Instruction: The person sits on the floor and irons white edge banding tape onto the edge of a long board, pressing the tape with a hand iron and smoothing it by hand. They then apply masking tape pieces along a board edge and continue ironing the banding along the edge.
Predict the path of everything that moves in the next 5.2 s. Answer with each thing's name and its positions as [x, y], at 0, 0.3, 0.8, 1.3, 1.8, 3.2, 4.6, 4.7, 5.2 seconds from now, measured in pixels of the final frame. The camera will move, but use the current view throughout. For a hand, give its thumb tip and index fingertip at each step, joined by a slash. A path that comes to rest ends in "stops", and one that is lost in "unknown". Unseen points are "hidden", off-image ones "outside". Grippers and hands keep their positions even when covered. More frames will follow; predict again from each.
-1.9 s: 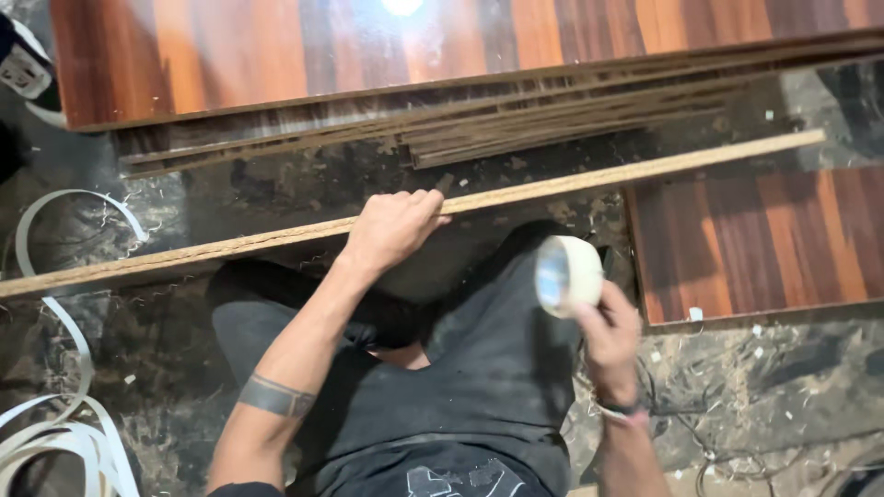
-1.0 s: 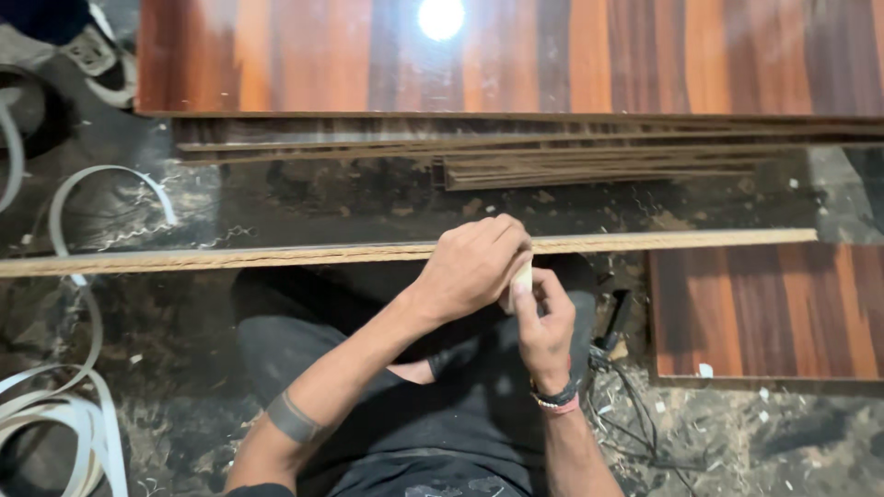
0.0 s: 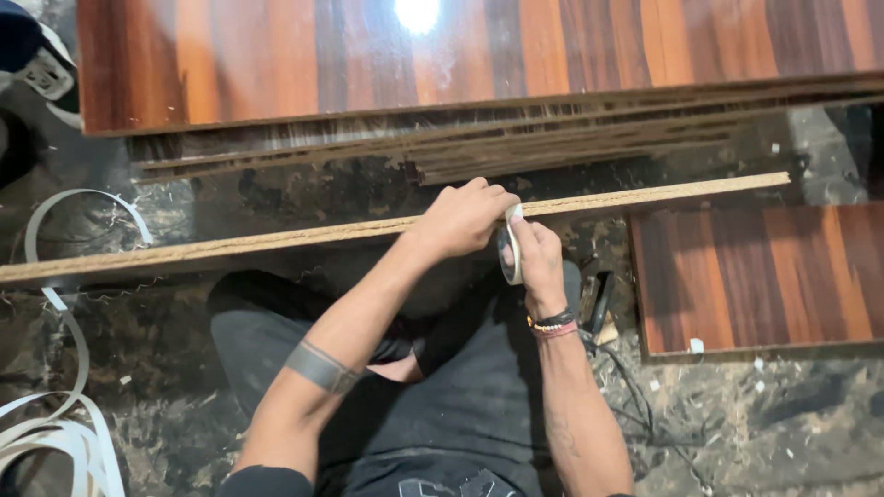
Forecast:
long particle board: [345, 232] [344, 224] [349, 233] [338, 234] [443, 228] [504, 219] stops
masking tape roll: [510, 253] [504, 246] [501, 261] [440, 292] [437, 280] [458, 269] [447, 267] [446, 267] [448, 279]
left hand: [494, 221]/[510, 206] [495, 218]/[503, 203] [524, 224]/[508, 213] [462, 222]/[460, 214] [408, 248]/[384, 234] [455, 245]/[445, 234] [424, 237]/[447, 217] [426, 240]/[444, 220] [457, 239]/[439, 231]
right hand: [517, 219]/[510, 243] [516, 221]/[505, 241] [524, 224]/[507, 233] [453, 259]/[447, 272] [451, 277]/[433, 274] [454, 275]/[449, 259] [456, 235]/[441, 261] [457, 239]/[442, 263] [458, 247]/[444, 273]

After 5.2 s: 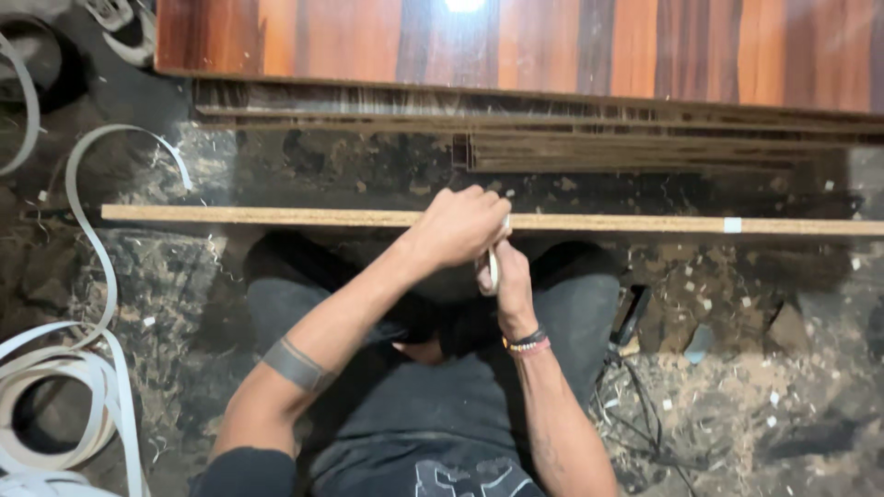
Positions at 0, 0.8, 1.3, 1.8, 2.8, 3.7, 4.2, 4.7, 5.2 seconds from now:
long particle board: [555, 222] [561, 215] [712, 224] [708, 228] [711, 225] [710, 236] [712, 239] [550, 234] [413, 215]
masking tape roll: [488, 269] [474, 283] [485, 281] [485, 267] [476, 261] [461, 276] [473, 263] stops
left hand: [507, 231]/[490, 220] [378, 224]/[352, 208] [542, 228]/[537, 209] [481, 242]/[479, 232] [462, 231]/[485, 215] [493, 238]/[477, 227] [482, 235]/[479, 226] [390, 224]/[378, 214] [185, 167]/[152, 161]
right hand: [503, 239]/[484, 263] [491, 268]/[470, 281] [478, 280]/[468, 279] [481, 259]/[467, 268] [493, 226]/[471, 253] [481, 236]/[463, 251] [457, 283]/[471, 281] [413, 231]/[405, 208] [339, 215]/[330, 195]

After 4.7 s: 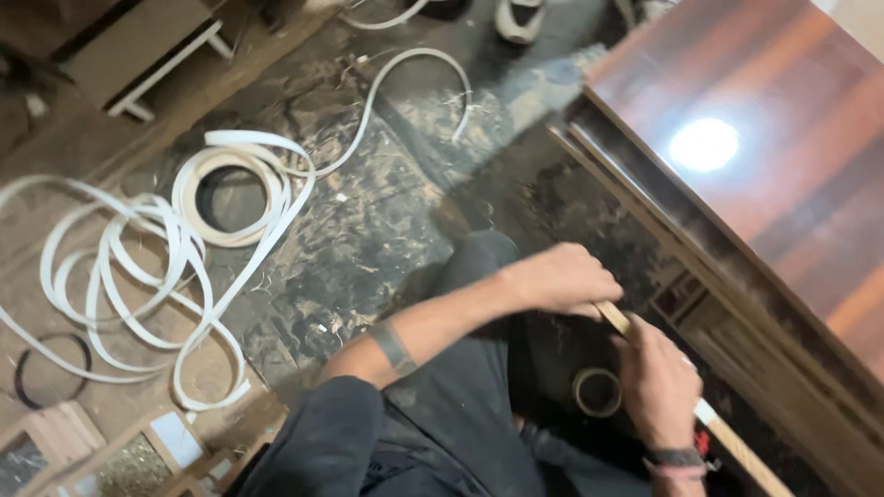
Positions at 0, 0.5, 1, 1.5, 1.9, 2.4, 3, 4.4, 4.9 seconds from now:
long particle board: [760, 472] [654, 343] [686, 381] [733, 414] [680, 395] [554, 256] [593, 292] [597, 295] [588, 284]
white edge banding strip: [373, 94] [373, 94] [403, 111] [397, 201] [470, 228] [622, 315] [674, 364] [689, 399] [674, 387]
left hand: [600, 316]/[596, 299] [470, 126]/[456, 104] [515, 171]/[524, 162] [597, 281]/[599, 269] [685, 368]/[714, 357] [735, 443]/[751, 430] outside outside outside
right hand: [618, 341]/[631, 320] [573, 275]/[582, 256] [563, 280]/[580, 255] [770, 493]/[799, 490] [596, 307]/[613, 292] [728, 447]/[770, 442] outside outside outside

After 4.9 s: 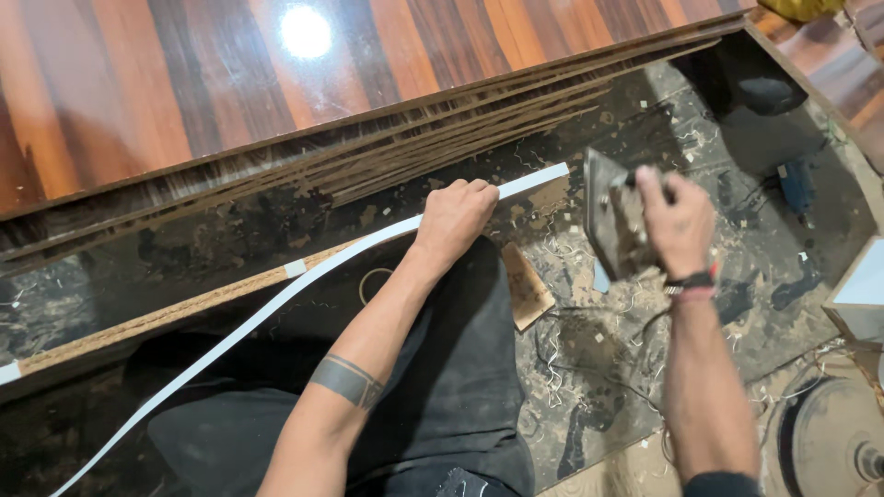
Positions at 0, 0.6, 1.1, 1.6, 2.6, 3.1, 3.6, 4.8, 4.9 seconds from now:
long particle board: [200, 302] [191, 303] [132, 315] [159, 310] [97, 324] [87, 326] [83, 332] [89, 339] [89, 339]
white edge banding strip: [325, 268] [306, 279] [267, 322] [287, 303] [171, 308] [129, 329] [126, 337] [242, 281] [242, 282]
metal hand iron with black handle: [619, 218] [537, 187] [422, 214] [589, 160] [373, 225] [283, 258] [506, 180] [545, 175] [585, 167]
left hand: [491, 202]/[484, 204] [475, 205]/[473, 204] [380, 234]/[371, 233] [382, 240]/[372, 234] [294, 259]/[287, 251] [249, 273]/[227, 275] [247, 281]/[225, 283] [232, 295]/[226, 283] [231, 296]/[225, 282]
right hand: [638, 173]/[651, 206] [524, 133]/[552, 146] [398, 166]/[434, 163] [590, 103]/[617, 114] [353, 170]/[389, 166] [251, 208]/[284, 190] [508, 126]/[534, 132] [541, 125]/[568, 118] [587, 120]/[613, 117]

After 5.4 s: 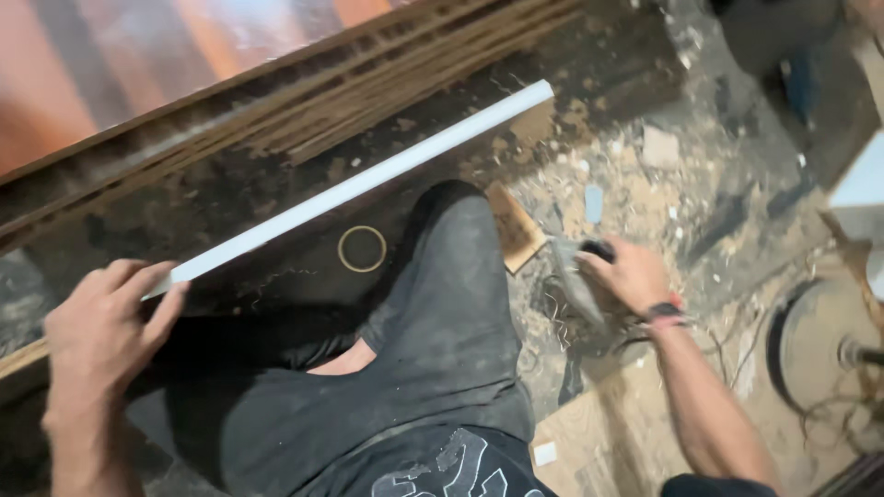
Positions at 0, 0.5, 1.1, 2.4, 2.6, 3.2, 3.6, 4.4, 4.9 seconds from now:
long particle board: [180, 276] [52, 360] [58, 346] [66, 351] [58, 353] [70, 343] [69, 346] [75, 346] [66, 351]
white edge banding strip: [200, 264] [188, 285] [139, 301] [120, 332] [120, 328] [214, 268] stops
metal hand iron with black handle: [586, 283] [508, 223] stops
left hand: [180, 285]/[167, 273] [193, 298]/[177, 281] [262, 250]/[250, 233] [251, 270]/[222, 261] [242, 273]/[213, 260] [227, 276]/[205, 263] stops
right hand: [580, 258]/[597, 247] [501, 185]/[518, 184] [464, 137]/[466, 126] [335, 150]/[341, 117] [169, 241]/[164, 205] outside/[481, 46] [547, 78]/[534, 87] [548, 92]/[554, 86] [527, 35]/[509, 51]

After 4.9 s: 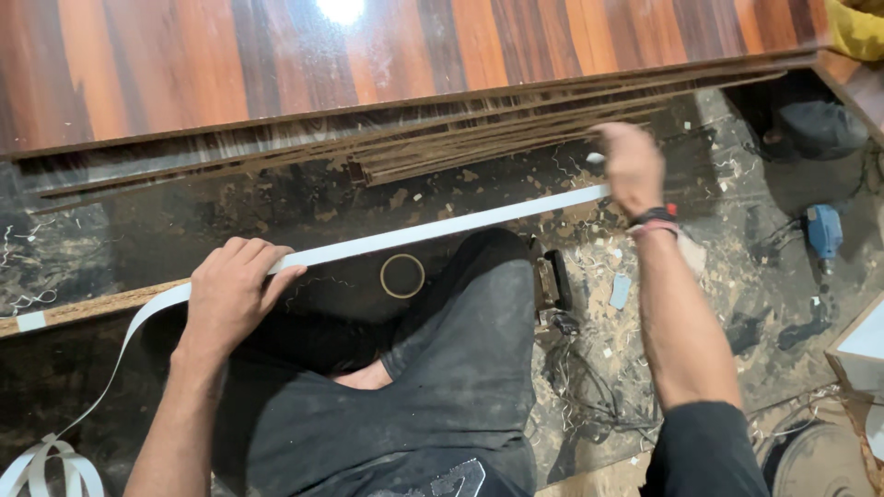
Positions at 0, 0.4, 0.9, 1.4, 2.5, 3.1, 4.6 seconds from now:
long particle board: [145, 295] [134, 297] [131, 299] [131, 294] [436, 222] [450, 222] [392, 239]
white edge banding strip: [290, 261] [189, 289] [184, 291] [187, 288] [303, 242] [381, 234] [385, 237]
metal hand iron with black handle: [552, 286] [552, 286] [552, 286] [552, 286] [552, 286] [552, 286] [662, 185]
left hand: [301, 272]/[285, 254] [305, 269]/[289, 255] [312, 269]/[292, 255] [305, 269]/[289, 257] [42, 305]/[46, 284] [330, 253]/[327, 224] [489, 224]/[482, 222]
right hand: [608, 132]/[586, 140] [391, 212]/[389, 171] [566, 158]/[560, 143] [271, 244]/[267, 211] [538, 203]/[542, 184] [509, 221]/[510, 203] [671, 124]/[684, 146]

